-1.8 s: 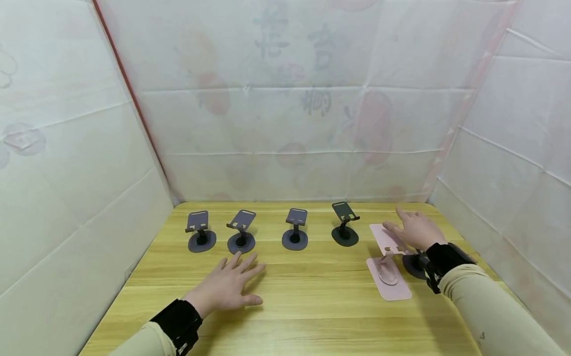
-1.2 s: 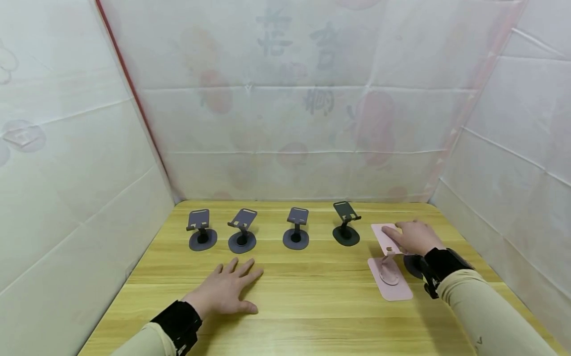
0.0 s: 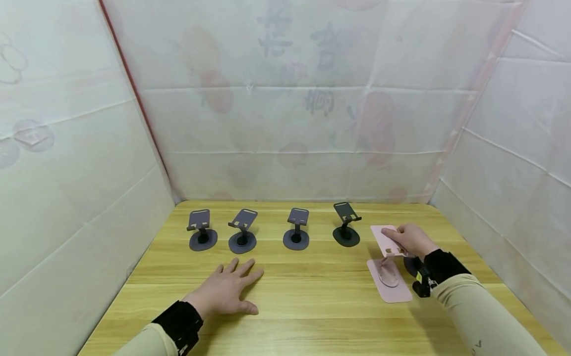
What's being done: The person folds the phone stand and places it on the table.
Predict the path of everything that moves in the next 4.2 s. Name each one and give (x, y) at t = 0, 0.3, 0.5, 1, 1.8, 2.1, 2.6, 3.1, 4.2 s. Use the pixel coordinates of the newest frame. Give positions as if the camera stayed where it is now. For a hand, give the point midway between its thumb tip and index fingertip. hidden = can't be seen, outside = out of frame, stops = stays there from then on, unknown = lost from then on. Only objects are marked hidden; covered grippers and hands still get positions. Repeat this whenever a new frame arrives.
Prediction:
pink phone stand: (388, 261) (388, 261) (388, 261) (378, 256) (353, 245) (340, 242) (319, 240) (306, 241) (299, 243)
right hand: (388, 239) (387, 239) (385, 238) (370, 231) (347, 219) (333, 217) (315, 217) (308, 222) (315, 236)

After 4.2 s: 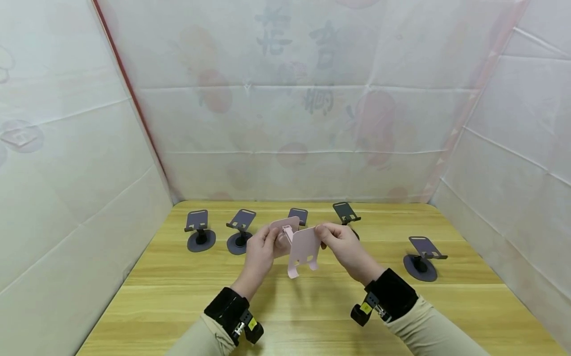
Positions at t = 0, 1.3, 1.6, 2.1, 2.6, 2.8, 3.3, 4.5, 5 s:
pink phone stand: (297, 244) (304, 253) (304, 254) (304, 256) (304, 257) (304, 256) (302, 256) (291, 248) (291, 247)
left hand: (276, 232) (284, 234) (287, 233) (286, 236) (288, 235) (286, 237) (285, 236) (276, 226) (272, 231)
right hand: (314, 238) (306, 239) (304, 241) (300, 242) (300, 245) (300, 245) (303, 247) (304, 268) (304, 268)

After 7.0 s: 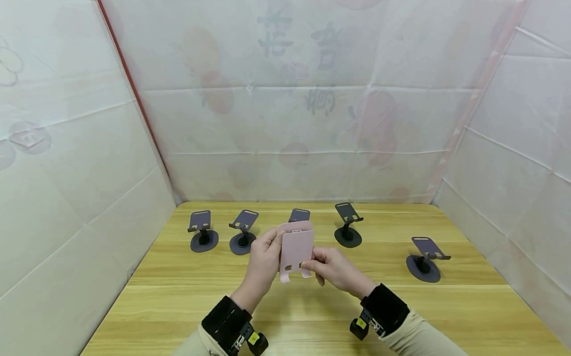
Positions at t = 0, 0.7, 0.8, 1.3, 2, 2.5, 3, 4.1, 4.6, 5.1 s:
pink phone stand: (296, 249) (296, 253) (296, 254) (297, 256) (316, 256) (347, 261) (362, 270) (367, 279) stops
left hand: (282, 239) (285, 239) (285, 239) (287, 241) (282, 248) (254, 273) (238, 287) unknown
right hand: (299, 271) (301, 262) (303, 261) (306, 261) (328, 259) (357, 262) (370, 266) (375, 275) stops

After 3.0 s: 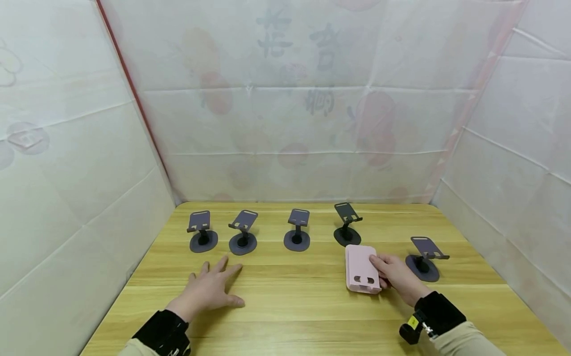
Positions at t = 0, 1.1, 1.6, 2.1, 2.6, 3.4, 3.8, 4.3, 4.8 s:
black phone stand: (347, 224) (347, 224) (347, 224) (347, 224) (347, 224) (347, 224) (346, 227) (344, 233) (337, 236)
right hand: (369, 266) (375, 275) (376, 275) (376, 272) (372, 239) (344, 222) (343, 226) (340, 232) (338, 228)

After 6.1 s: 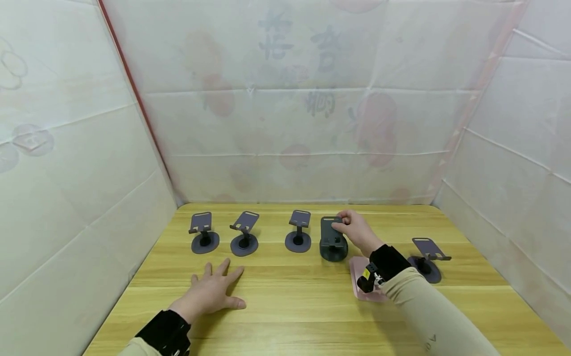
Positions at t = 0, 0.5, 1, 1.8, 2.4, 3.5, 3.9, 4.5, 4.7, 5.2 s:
black phone stand: (333, 238) (326, 234) (315, 239) (300, 251) (296, 246) (294, 248) (294, 250) (299, 255) stops
left hand: (239, 289) (239, 289) (266, 261) (288, 243) (280, 237) (278, 235) (279, 235) (283, 237) stops
right hand: (331, 222) (329, 224) (322, 232) (310, 249) (307, 256) (308, 260) (307, 260) (312, 257) (311, 256) (307, 253)

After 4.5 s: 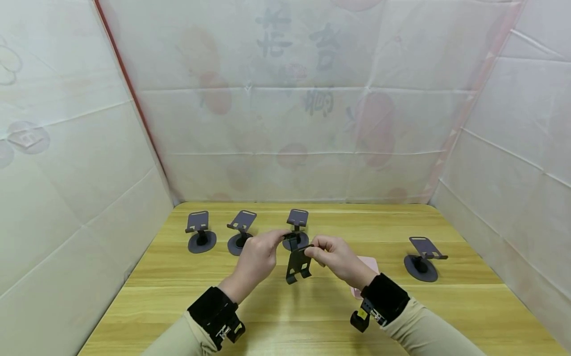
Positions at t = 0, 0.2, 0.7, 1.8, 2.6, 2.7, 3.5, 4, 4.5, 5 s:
right hand: (309, 257) (309, 256) (304, 253) (300, 253) (298, 257) (299, 259) (302, 270) stops

